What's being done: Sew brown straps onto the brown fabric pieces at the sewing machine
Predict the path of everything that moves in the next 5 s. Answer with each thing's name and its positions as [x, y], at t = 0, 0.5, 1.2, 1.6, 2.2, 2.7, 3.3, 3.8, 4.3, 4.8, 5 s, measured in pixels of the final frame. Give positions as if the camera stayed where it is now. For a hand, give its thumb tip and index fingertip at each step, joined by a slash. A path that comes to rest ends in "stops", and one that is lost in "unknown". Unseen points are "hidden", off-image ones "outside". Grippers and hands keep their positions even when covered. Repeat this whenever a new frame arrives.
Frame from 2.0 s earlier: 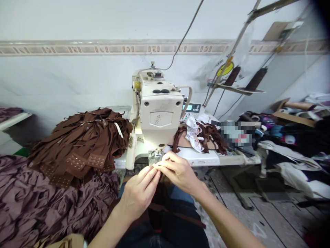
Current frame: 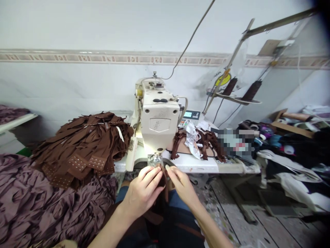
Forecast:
brown fabric piece with strap: [163, 196] [160, 192] [149, 192] stops
brown fabric piece: hidden hidden hidden hidden [128, 217] [132, 214] [146, 232] [138, 235] [133, 240] [161, 230] [160, 226]
left hand: [160, 185]/[164, 172] [159, 182]/[162, 167] [135, 186]/[140, 177] [143, 221]/[147, 223] [136, 197]/[138, 194] [145, 195]/[145, 197] [143, 187]/[143, 194] [141, 195]/[137, 202] [136, 195]/[132, 203] [177, 246]/[168, 213] [169, 231]/[170, 220]
right hand: [167, 168]/[167, 178] [165, 166]/[171, 175] [175, 211]/[180, 213] [173, 218]/[178, 222] [160, 223]/[159, 223] [155, 205]/[156, 199] [158, 211]/[152, 209] outside/[152, 240] [149, 224]/[152, 231] [164, 213]/[163, 214] [167, 226]/[164, 219]

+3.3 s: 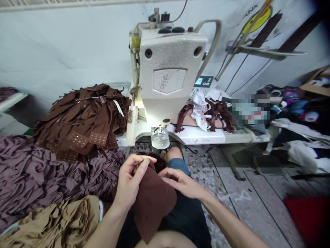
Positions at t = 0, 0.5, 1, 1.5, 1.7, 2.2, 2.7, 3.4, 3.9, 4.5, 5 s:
brown fabric piece: [152, 198] [145, 198] [140, 202] [166, 194] [165, 191] [171, 189] [155, 164] [158, 166] [169, 159] [168, 159] [170, 162]
left hand: [147, 161]/[147, 167] [145, 167]/[142, 173] [140, 168]/[137, 174] [181, 205]/[173, 180] [174, 195]/[175, 186] [163, 187]/[170, 193] [143, 149]/[146, 153] [157, 160]/[165, 151] [164, 158]/[172, 148] [163, 157]/[172, 145] [164, 156]/[172, 145]
right hand: [163, 180]/[157, 178] [161, 213]/[158, 200] [155, 190]/[157, 194] [169, 182]/[167, 181] [172, 192]/[169, 186] [167, 171]/[176, 172] [159, 137]/[162, 140] [165, 159]/[159, 143] [165, 139]/[164, 142] [169, 136]/[163, 141] [170, 134]/[171, 140]

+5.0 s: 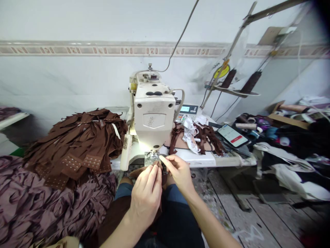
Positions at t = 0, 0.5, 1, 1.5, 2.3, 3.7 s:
brown fabric piece: [162, 187] [166, 194] [166, 193] [162, 193] [163, 193] [155, 187]
left hand: [157, 181]/[164, 169] [163, 179]/[162, 167] [161, 175]/[160, 164] [160, 176]/[162, 164] [159, 200]/[161, 204] [151, 178]/[153, 183]
right hand: [162, 158]/[163, 163] [169, 174]/[170, 183] [167, 169]/[168, 178] [166, 177]/[166, 184] [165, 176]/[163, 179] [163, 165]/[160, 173]

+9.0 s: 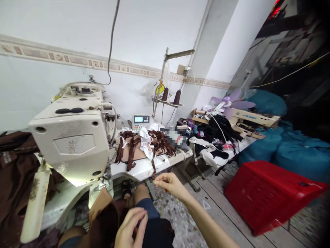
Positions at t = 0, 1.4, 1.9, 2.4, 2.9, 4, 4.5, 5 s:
brown strap: hidden [153, 169] [153, 169] [152, 169] [153, 169] [150, 181] [149, 182] [151, 199]
right hand: [154, 181]/[155, 184] [154, 153]/[156, 155] [154, 152]/[155, 154] [154, 151]/[156, 155] [155, 155]/[156, 156] [153, 142]/[154, 145] [154, 156]/[155, 160] [153, 151]/[153, 154]

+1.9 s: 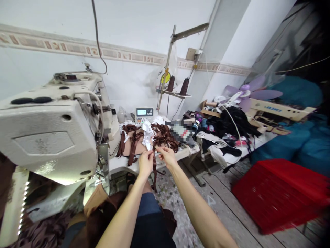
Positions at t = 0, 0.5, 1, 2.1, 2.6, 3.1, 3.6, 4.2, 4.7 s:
brown strap: [154, 164] [153, 164] [154, 164] [150, 177] [149, 178] [150, 195] [141, 243] outside outside
left hand: [155, 153]/[153, 151] [154, 151]/[152, 150] [154, 152]/[153, 151] [151, 167]/[151, 166] [152, 172]/[152, 175] [153, 203]/[152, 205] [141, 244]/[145, 244] outside outside
right hand: [155, 147]/[157, 149] [156, 146]/[158, 150] [157, 150]/[158, 151] [155, 137]/[156, 139] [155, 151]/[156, 155] [155, 146]/[155, 149] [155, 137]/[157, 140] [141, 190]/[143, 194] outside

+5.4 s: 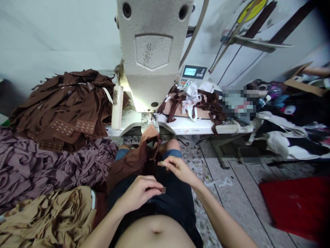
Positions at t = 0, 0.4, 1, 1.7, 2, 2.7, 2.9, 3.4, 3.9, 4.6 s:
brown fabric piece: [146, 148] [146, 148] [146, 148] [146, 148] [146, 148] [155, 155] [156, 156] [150, 165] [153, 153] [155, 155]
brown strap: [162, 190] [155, 175] [147, 173] [136, 169] [154, 161] [156, 163] [155, 161] [154, 145] [153, 138] [155, 140]
brown strap: [159, 166] [196, 137] [216, 111] [215, 121] stops
left hand: [162, 189]/[167, 191] [159, 177]/[156, 178] unknown
right hand: [162, 164]/[165, 171] [214, 110]/[210, 115] [217, 82]/[225, 89] [155, 177]/[156, 187] [179, 155]/[180, 159] [150, 188]/[157, 192] [146, 191]/[153, 193] [151, 124]/[154, 131] [157, 135]/[156, 146] [160, 134]/[158, 140]

